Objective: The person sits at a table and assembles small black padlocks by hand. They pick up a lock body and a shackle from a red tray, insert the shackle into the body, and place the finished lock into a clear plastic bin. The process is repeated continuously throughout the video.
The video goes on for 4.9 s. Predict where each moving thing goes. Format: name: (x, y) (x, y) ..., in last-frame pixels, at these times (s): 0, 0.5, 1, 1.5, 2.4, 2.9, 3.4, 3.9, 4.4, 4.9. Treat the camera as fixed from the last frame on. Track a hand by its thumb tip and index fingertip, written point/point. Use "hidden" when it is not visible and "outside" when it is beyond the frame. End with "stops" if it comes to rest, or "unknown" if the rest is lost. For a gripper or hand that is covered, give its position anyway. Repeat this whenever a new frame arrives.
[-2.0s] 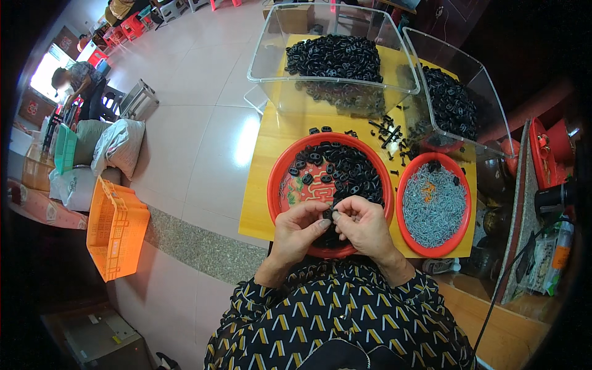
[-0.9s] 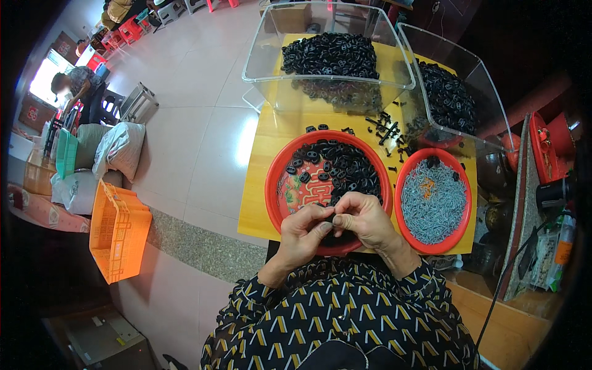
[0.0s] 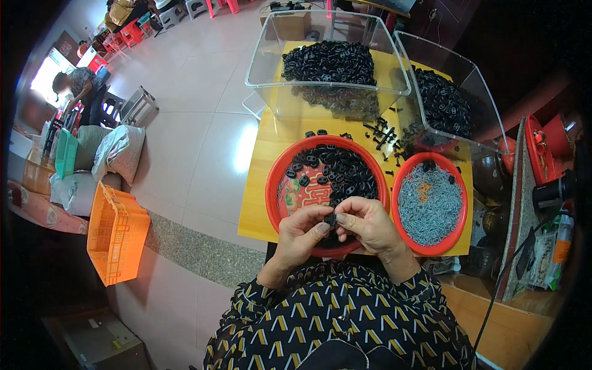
left hand: (327, 225)/(330, 209) (327, 225)/(331, 211) (329, 230)/(333, 209) (277, 208)/(278, 197) (286, 202)/(282, 198) (289, 200)/(287, 194) (293, 201)/(293, 196) (297, 207)/(297, 203) (314, 216)/(312, 214) (325, 221)/(323, 217)
right hand: (339, 216)/(335, 216) (336, 216)/(335, 217) (335, 220)/(335, 221) (382, 174)/(376, 169) (332, 207)/(330, 206) (347, 198)/(344, 196) (328, 203)/(326, 201) (330, 201)/(327, 199) (324, 210)/(322, 206) (326, 219)/(326, 216)

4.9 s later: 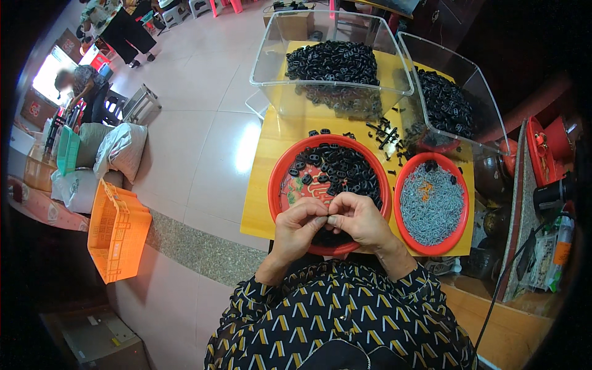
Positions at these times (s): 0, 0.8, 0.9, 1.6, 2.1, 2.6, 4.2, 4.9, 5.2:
small black shackle insert: (322, 208) (329, 213) (328, 212) (328, 212) (333, 215) (363, 200) (343, 201) (334, 203) (332, 202)
small black lock body: hidden hidden hidden hidden hidden hidden (335, 206) (320, 203) (318, 204)
left hand: (328, 219)/(326, 215) (313, 213)/(313, 205) (314, 210)/(314, 202) (320, 215)/(318, 206) (329, 219)/(328, 210) (325, 190)/(329, 183) (331, 207)/(334, 200) (319, 208)/(319, 196) (316, 207)/(318, 195)
right hand: (329, 218)/(329, 214) (333, 214)/(334, 212) (331, 213)/(332, 210) (330, 216)/(331, 214) (335, 216)/(334, 216) (367, 198)/(366, 200) (346, 201)/(344, 196) (342, 202)/(340, 196) (337, 206)/(336, 199)

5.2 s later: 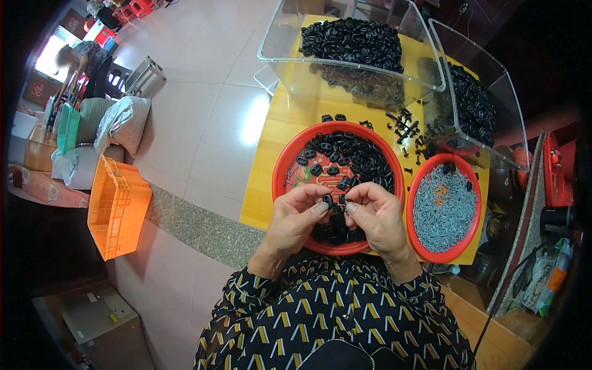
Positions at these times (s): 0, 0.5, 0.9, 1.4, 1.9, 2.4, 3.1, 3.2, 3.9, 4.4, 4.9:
small black lock body: (327, 201) (333, 202) (333, 205) (334, 209) (338, 215) (342, 206) hidden hidden hidden hidden hidden
left hand: (325, 204)/(328, 190) (330, 207)/(335, 192) (332, 211)/(335, 195) (331, 215)/(335, 199) (334, 218)/(338, 205) (338, 213)/(343, 195) (343, 238)/(341, 202) (324, 233)/(317, 201) (268, 277)/(263, 279) (279, 271)/(275, 275) (265, 277)/(260, 279)
right hand: (348, 206)/(347, 197) (347, 204)/(348, 198) (345, 208)/(346, 200) (343, 211)/(341, 202) (346, 214)/(343, 204) (352, 207)/(345, 199) (425, 178)/(418, 180) (491, 146)/(481, 138) (390, 280)/(388, 282) (384, 256)/(382, 257) (387, 257)/(386, 255)

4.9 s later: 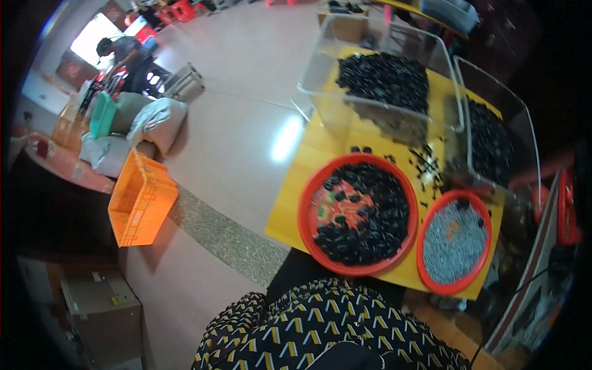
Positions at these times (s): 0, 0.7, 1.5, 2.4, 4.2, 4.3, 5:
left hand: (275, 291)/(270, 293) (261, 229)/(262, 228) (268, 215)/(266, 208) (316, 254)/(320, 251) (317, 219)/(316, 216) (318, 221)/(317, 216) (322, 224)/(320, 214)
right hand: (397, 289)/(397, 287) (375, 300)/(376, 296) (347, 198)/(349, 194) (337, 253)/(330, 254) (371, 216)/(369, 209) (371, 216)/(368, 209) (374, 213)/(374, 210)

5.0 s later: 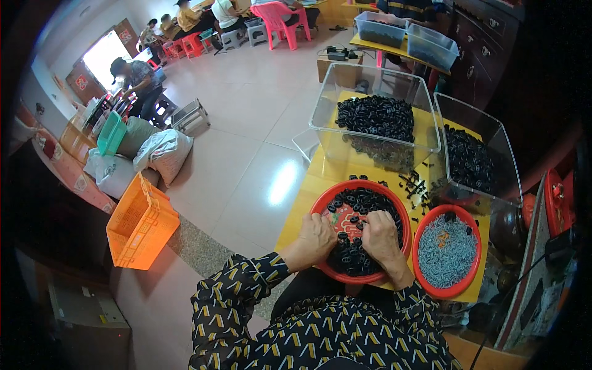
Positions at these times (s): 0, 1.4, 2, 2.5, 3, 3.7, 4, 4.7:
small black shackle insert: hidden (360, 248) (358, 247) (356, 250) (359, 251) (371, 248) (378, 250) (364, 241)
left hand: (324, 241)/(322, 232) (342, 242)/(343, 239) (346, 247)/(349, 239) (349, 249)/(349, 244) (354, 252)/(354, 248) (346, 239)/(349, 231) (346, 223)/(350, 215) (350, 248)/(353, 242)
right hand: (369, 226)/(369, 223) (363, 249)/(362, 246) (359, 252)/(362, 246) (358, 254)/(361, 251) (359, 254)/(361, 253) (373, 250)/(374, 247) (380, 251)/(379, 249) (370, 241)/(367, 237)

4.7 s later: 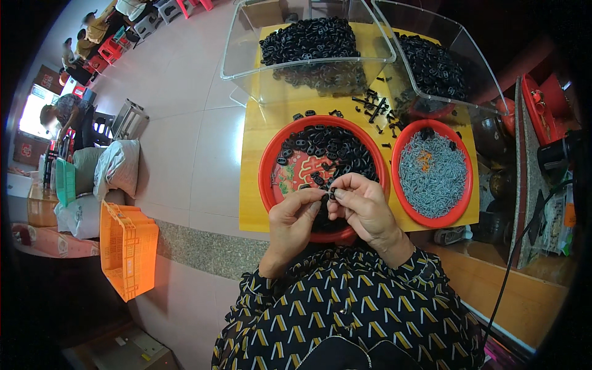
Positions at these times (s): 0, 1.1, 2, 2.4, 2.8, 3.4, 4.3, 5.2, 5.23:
small black lock body: (325, 198) (316, 205) (323, 207) (324, 208) (326, 214) (326, 212) hidden hidden hidden
left hand: (318, 204)/(319, 196) (316, 211)/(317, 195) (321, 215)/(322, 198) (322, 215)/(324, 200) (325, 220)/(328, 205) (327, 216)/(329, 201) (296, 217)/(292, 198) (290, 187)/(284, 181) (290, 186)/(283, 180)
right hand: (338, 191)/(333, 186) (337, 199)/(333, 194) (331, 204)/(330, 200) (334, 204)/(330, 201) (336, 210)/(333, 209) (334, 207)/(333, 205) (401, 130)/(396, 134) (323, 175)/(318, 169) (323, 175)/(317, 169)

